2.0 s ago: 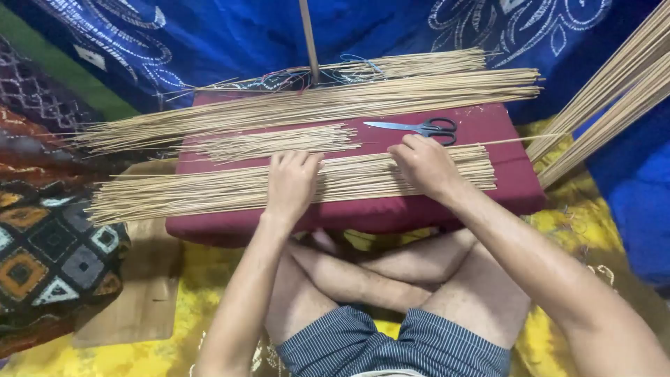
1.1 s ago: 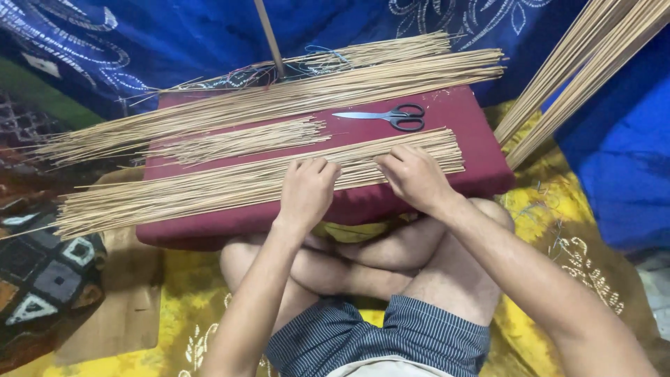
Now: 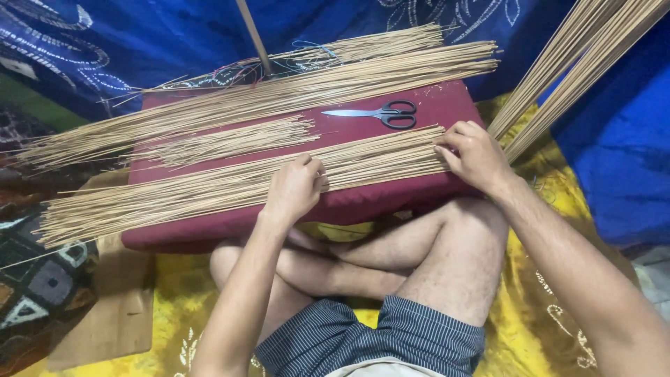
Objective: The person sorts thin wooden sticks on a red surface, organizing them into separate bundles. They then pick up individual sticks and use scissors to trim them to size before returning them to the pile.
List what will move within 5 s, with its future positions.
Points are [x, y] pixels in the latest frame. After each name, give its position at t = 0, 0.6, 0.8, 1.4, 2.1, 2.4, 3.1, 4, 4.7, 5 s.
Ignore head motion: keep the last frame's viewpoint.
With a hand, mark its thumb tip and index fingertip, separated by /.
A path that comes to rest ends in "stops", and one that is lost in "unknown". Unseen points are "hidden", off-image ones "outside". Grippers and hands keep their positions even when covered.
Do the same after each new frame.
long thin wooden sticks: [236, 198] [235, 194] [235, 193] [242, 208] [261, 220] [261, 218] [262, 220] [291, 222] [338, 204] [358, 201]
left hand: [319, 180]/[319, 176] [317, 178]/[317, 175] [316, 177]/[314, 174] [321, 195]/[319, 186] [338, 202]/[337, 209] [337, 199]/[337, 207] [340, 200]/[332, 216] [355, 210]/[356, 206] [337, 205]/[338, 209] [308, 211]/[308, 213]
right hand: [441, 152]/[440, 146] [441, 153]/[441, 146] [443, 152]/[442, 146] [466, 158]/[469, 144] [466, 173]/[475, 158] [467, 173]/[475, 158] [471, 173]/[478, 159] [393, 205]/[394, 208] [377, 206]/[375, 206] [405, 201]/[404, 201]

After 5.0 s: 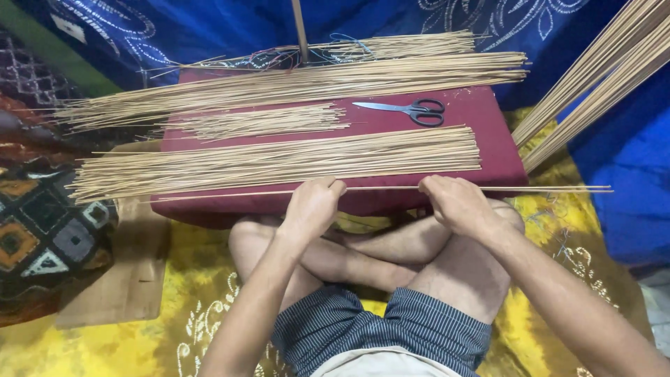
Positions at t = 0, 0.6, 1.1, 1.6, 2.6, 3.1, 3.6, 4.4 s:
black-handled scissors: [408, 110] [408, 110] [408, 110] [408, 110] [408, 110] [408, 110] [416, 113] [378, 143]
long thin wooden sticks: [385, 188] [452, 198] [461, 210] [480, 220] [429, 204] [409, 199] [415, 201] [424, 206]
left hand: [337, 192]/[336, 194] [342, 191]/[344, 187] [358, 191]/[360, 194] [334, 185]/[340, 187] [328, 167]/[321, 157] [332, 155]/[342, 149] [344, 159]/[354, 153] [350, 154]/[362, 149]
right hand: [430, 194]/[428, 194] [416, 198]/[416, 199] [388, 198]/[387, 199] [395, 201]/[394, 199] [396, 187]/[389, 193] [405, 165]/[396, 165] [434, 122]/[436, 115] [392, 157]/[413, 146]

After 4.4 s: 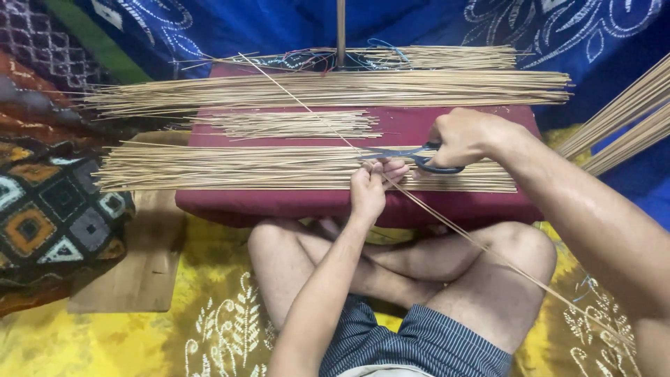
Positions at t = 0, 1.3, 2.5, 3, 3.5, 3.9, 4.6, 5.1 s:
black-handled scissors: [410, 156] [400, 158] [444, 125] stops
long thin wooden sticks: [450, 224] [449, 224] [472, 244] [470, 237] [487, 211] [510, 195] [462, 176] [390, 181]
left hand: [375, 164]/[388, 160] [375, 165]/[388, 162] [374, 167]/[387, 162] [362, 161]/[374, 154] [292, 146]/[302, 135] [384, 191]/[385, 178] [313, 176]/[316, 176] [367, 187]/[369, 185]
right hand: [424, 172]/[446, 162] [418, 168]/[432, 153] [463, 144]/[473, 127] [412, 184]/[410, 184] [422, 189]/[425, 204] [413, 184]/[407, 187] [455, 180]/[445, 177] [418, 189]/[415, 188]

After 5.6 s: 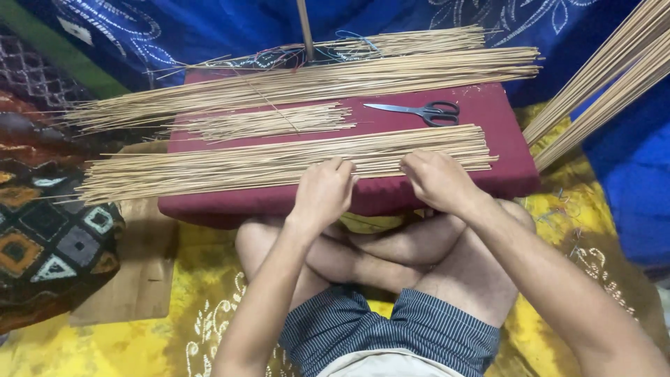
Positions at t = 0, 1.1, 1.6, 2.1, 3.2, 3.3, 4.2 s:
long thin wooden sticks: [293, 178] [295, 163] [293, 163] hidden hidden hidden hidden
left hand: [351, 179]/[350, 173] [364, 155]/[368, 151] [362, 157]/[363, 150] [357, 156]/[358, 146] [323, 152]/[322, 142] [301, 146]/[301, 139] [276, 143]/[277, 142]
right hand: [410, 171]/[409, 171] [492, 146]/[490, 137] [489, 147]/[492, 137] [471, 178]/[498, 148] [467, 157]/[481, 134] [433, 148]/[439, 133] [314, 128]/[319, 129]

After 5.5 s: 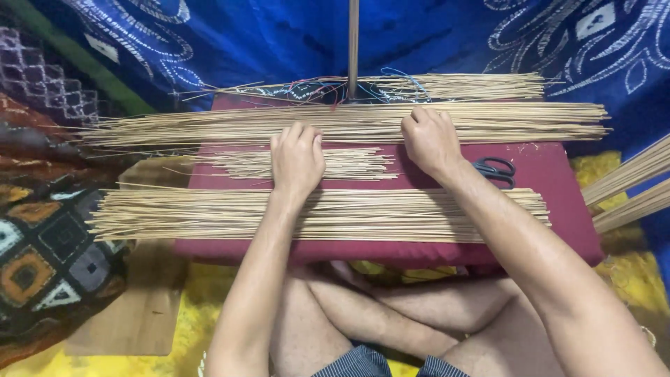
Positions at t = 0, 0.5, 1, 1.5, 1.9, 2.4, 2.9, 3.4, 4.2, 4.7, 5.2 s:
long thin wooden sticks: [356, 121] [392, 149] [336, 218] [308, 233] [291, 221] [295, 219] [302, 220] [303, 218] [309, 242] [315, 250] [314, 250]
left hand: [318, 140]/[319, 137] [356, 170]/[362, 168] [396, 219]/[400, 217] [409, 233]/[410, 230] [384, 224]/[385, 222] [419, 221]/[419, 220] [417, 219]/[415, 212] [413, 216]/[410, 212] [415, 254]/[417, 248] [418, 257]/[417, 258] [418, 257]/[418, 258]
right hand: [406, 129]/[408, 129] [434, 140]/[435, 142] [431, 222]/[429, 218] [450, 233]/[449, 230] [485, 230]/[482, 223] [508, 230]/[503, 224] [537, 221]/[536, 214] [534, 220]/[533, 214] [539, 250]/[549, 237] [530, 256]/[546, 240] [536, 257]/[546, 240]

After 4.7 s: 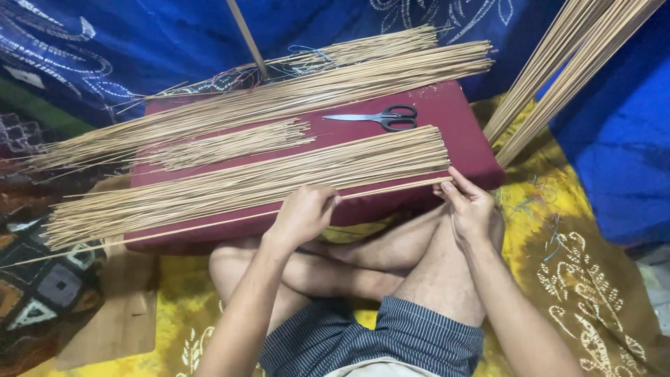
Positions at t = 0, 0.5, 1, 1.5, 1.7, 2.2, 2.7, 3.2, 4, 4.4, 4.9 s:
long thin wooden sticks: [246, 218] [246, 218] [249, 222] [250, 221] [254, 224] [255, 217] [294, 211] [350, 199] [422, 205] [431, 230] [448, 232]
left hand: [333, 201]/[335, 204] [335, 202]/[337, 205] [336, 205]/[337, 208] [335, 204]/[337, 208] [342, 206]/[345, 208] [354, 202]/[355, 207] [330, 206]/[332, 209] [301, 210]/[301, 210] [295, 205]/[297, 203] [322, 208]/[323, 214] [291, 207]/[295, 208]
right hand: [445, 186]/[455, 168] [451, 185]/[457, 169] [453, 184]/[459, 171] [457, 186]/[462, 172] [463, 177]/[473, 156] [382, 204]/[381, 205] [378, 208]/[376, 204] [407, 197]/[404, 197] [381, 207]/[383, 204] [359, 217]/[357, 215] [366, 217]/[365, 215]

